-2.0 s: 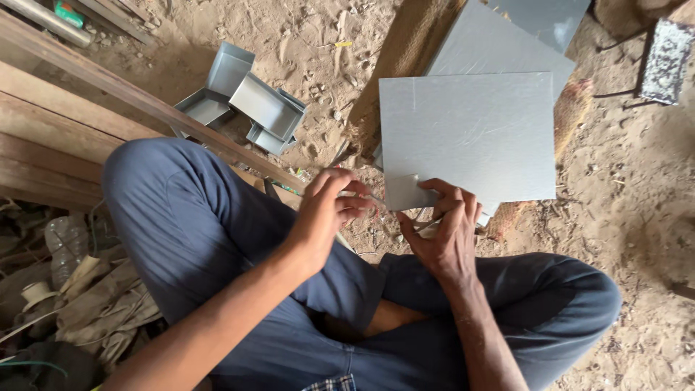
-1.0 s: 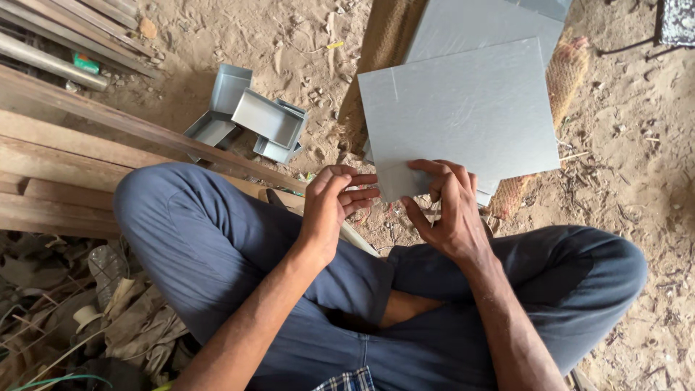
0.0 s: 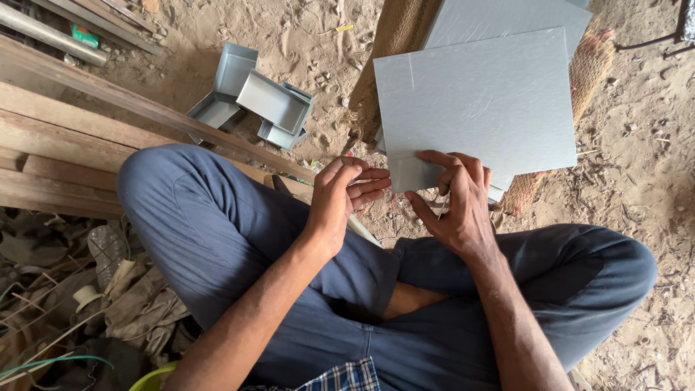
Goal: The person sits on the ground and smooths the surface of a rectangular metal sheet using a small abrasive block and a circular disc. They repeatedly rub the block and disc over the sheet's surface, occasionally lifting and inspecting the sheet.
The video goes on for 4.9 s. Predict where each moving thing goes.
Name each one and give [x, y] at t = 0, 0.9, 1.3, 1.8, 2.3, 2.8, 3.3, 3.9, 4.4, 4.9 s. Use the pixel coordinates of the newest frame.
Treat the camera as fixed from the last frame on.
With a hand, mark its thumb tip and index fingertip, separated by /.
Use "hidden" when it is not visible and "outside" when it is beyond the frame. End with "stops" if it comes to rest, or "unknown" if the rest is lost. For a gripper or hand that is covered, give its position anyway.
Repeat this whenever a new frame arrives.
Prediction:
rectangular metal sheet with scribed marks: [475, 109] [477, 108] [471, 112] [484, 114] [487, 115] [490, 114] [491, 115] [492, 118] [493, 116] [484, 115]
small square metal block: [408, 174] [408, 174] [404, 174] [423, 184] stops
orange and black abrasive disc: [446, 202] [452, 201] [499, 213] [458, 231] [454, 223] [454, 221] [433, 224] [459, 218] [450, 224] [470, 220]
left hand: [354, 166]/[365, 168] [358, 167]/[368, 169] [393, 158]/[385, 177] [423, 176]/[414, 185] [428, 184]/[421, 182] [431, 180]/[425, 183] [432, 181]/[425, 185] [430, 181]/[423, 188] [432, 180]/[417, 194] [428, 180]/[417, 193]
right hand: [408, 193]/[434, 176] [410, 203]/[439, 160] [448, 210]/[489, 185] [445, 225]/[455, 224] [445, 219]/[456, 218] [445, 216]/[456, 218] [422, 222]/[437, 225] [449, 212]/[461, 215] [440, 216]/[452, 222] [463, 209]/[475, 214]

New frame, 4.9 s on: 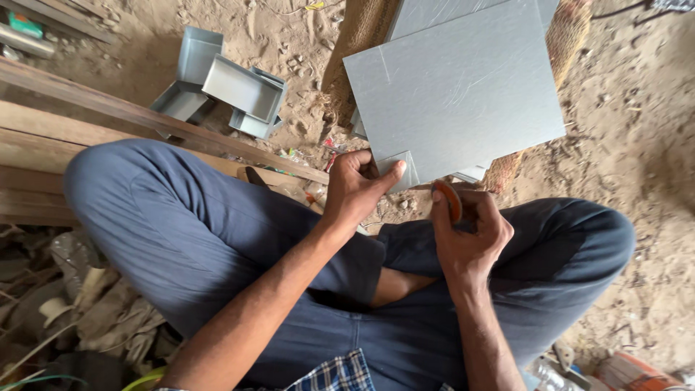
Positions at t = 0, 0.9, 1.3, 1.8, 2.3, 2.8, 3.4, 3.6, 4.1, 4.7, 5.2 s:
orange and black abrasive disc: [447, 202] [425, 209] [439, 192] [429, 170] [429, 167] [430, 167] [423, 149] [434, 180] [433, 168] [421, 142] [424, 144]
left hand: [402, 165]/[392, 178] [402, 168]/[395, 169] [400, 169]/[393, 175] [403, 169]/[389, 183] [402, 170]/[390, 182] [403, 170]/[390, 181] [401, 169]/[396, 171] [404, 165]/[395, 175] [403, 166]/[394, 176] [401, 165]/[397, 164] [401, 167]/[399, 167]
right hand: [439, 191]/[452, 195] [415, 200]/[423, 203] [438, 189]/[443, 185] [422, 167]/[430, 170] [423, 162]/[431, 171] [420, 162]/[431, 174] [417, 149]/[427, 160] [426, 170]/[433, 173] [424, 164]/[432, 171] [415, 145]/[425, 158] [416, 148]/[426, 161]

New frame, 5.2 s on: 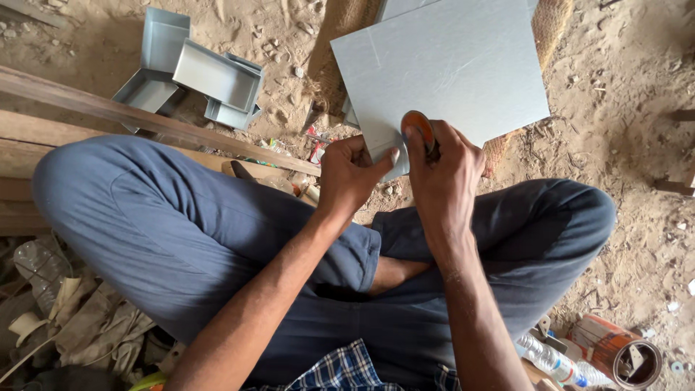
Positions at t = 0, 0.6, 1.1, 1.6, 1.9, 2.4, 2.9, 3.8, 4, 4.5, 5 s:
rectangular metal sheet with scribed marks: [441, 77] [441, 81] [439, 79] [436, 80] [424, 92] [415, 134] [412, 119] [414, 123] [411, 123] [414, 119] [433, 118]
small square metal block: [391, 160] [392, 164] [390, 162] [391, 164] [349, 152] [329, 141] [327, 134] [325, 136] [325, 135] [328, 136] [335, 135]
orange and black abrasive disc: [418, 131] [420, 146] [417, 141] [408, 119] [465, 156] [429, 168] [360, 116] [328, 104] [350, 121] [349, 120] [371, 120]
left hand: [394, 155]/[391, 156] [394, 156]/[387, 164] [392, 157]/[388, 158] [391, 157]/[383, 167] [358, 140]/[350, 152] [341, 135]/[317, 119] [339, 131]/[314, 115] [343, 131]/[319, 123] [343, 131]/[315, 122] [343, 134]/[317, 123] [347, 136]/[328, 129]
right hand: [411, 135]/[420, 149] [412, 146]/[421, 152] [409, 139]/[417, 146] [407, 117]/[416, 123] [462, 143]/[474, 145] [422, 166]/[424, 154] [364, 129]/[366, 117] [338, 120]/[338, 108] [347, 127]/[349, 115] [343, 126]/[343, 112] [365, 129]/[354, 107]

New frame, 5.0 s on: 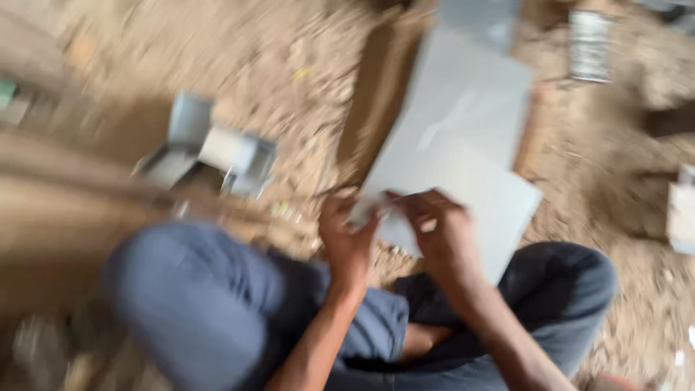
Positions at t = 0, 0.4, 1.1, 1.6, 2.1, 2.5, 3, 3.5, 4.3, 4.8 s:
rectangular metal sheet with scribed marks: [456, 195] [498, 207] [453, 196] [488, 205] [492, 226] [496, 212] [474, 216] [500, 190] stops
small square metal block: [367, 211] [377, 205] [344, 198] [366, 210] [372, 219] [385, 214] [359, 205] [348, 209] [376, 216] [399, 219]
orange and black abrasive disc: [406, 200] [421, 199] hidden hidden hidden hidden [511, 232] [523, 281] [551, 256] [471, 278]
left hand: [379, 212]/[361, 205] [386, 208]/[365, 195] [361, 193]/[336, 183] [374, 213]/[347, 202] [379, 225]/[371, 208] [395, 213]/[374, 206] [367, 202]/[363, 196] [350, 210]/[344, 203] [381, 213]/[378, 216] [402, 219]/[393, 215]
right hand: [403, 209]/[392, 189] [424, 215]/[423, 205] [412, 224]/[410, 203] [408, 224]/[406, 202] [421, 221]/[419, 203] [414, 208]/[408, 200] [501, 238]/[509, 222] [513, 290]/[519, 266] [546, 261]/[540, 269] [464, 279]/[469, 269]

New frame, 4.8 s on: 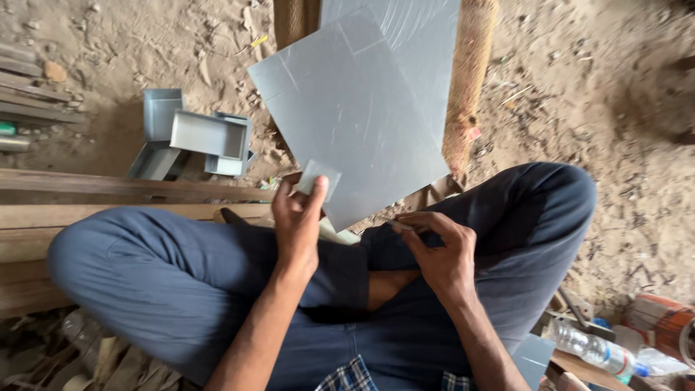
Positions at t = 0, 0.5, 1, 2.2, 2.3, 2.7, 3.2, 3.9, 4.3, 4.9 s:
rectangular metal sheet with scribed marks: [350, 119] [350, 119] [350, 119] [342, 132] [342, 131] [347, 129] [352, 129] [350, 130] [343, 129] [332, 135]
small square metal block: [319, 180] [322, 183] [325, 183] [322, 191] [322, 190] [326, 189] stops
orange and black abrasive disc: [405, 226] [404, 203] [407, 204] [421, 205] [421, 204] [423, 206] [433, 195] [441, 193] [399, 214] [418, 199]
left hand: [320, 181]/[316, 178] [325, 182]/[325, 188] [328, 182]/[330, 185] [328, 188]/[326, 200] [327, 190]/[325, 200] [330, 186]/[328, 196] [330, 188]/[331, 193] [335, 190]/[334, 199] [336, 191]/[336, 190] [335, 190]/[335, 191]
right hand: [399, 229]/[402, 217] [404, 209]/[416, 195] [414, 205]/[411, 193] [432, 194]/[434, 188] [444, 195]/[427, 186] [445, 211]/[433, 197] [447, 200]/[444, 187] [452, 199]/[452, 189] [405, 218]/[409, 206] [425, 199]/[425, 189]

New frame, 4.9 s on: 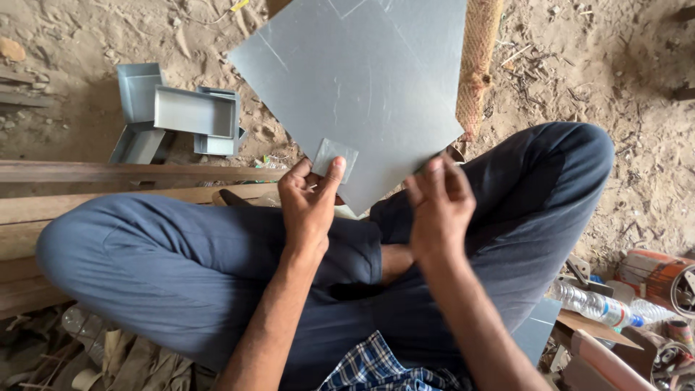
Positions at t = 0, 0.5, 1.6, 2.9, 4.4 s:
rectangular metal sheet with scribed marks: [345, 92] [346, 91] [385, 100] [390, 98] [398, 91]
small square metal block: [335, 161] [337, 157] [322, 150] [315, 157] [350, 185]
orange and black abrasive disc: [428, 165] [408, 181] [509, 179] [506, 145] [506, 145]
left hand: [342, 159]/[341, 161] [342, 158]/[340, 166] [326, 149]/[327, 161] [307, 151]/[312, 151] [338, 184]/[328, 179]
right hand: [436, 165]/[434, 154] [414, 179]/[415, 167] [553, 182]/[513, 149] [549, 140]/[498, 127] [550, 144]/[503, 139]

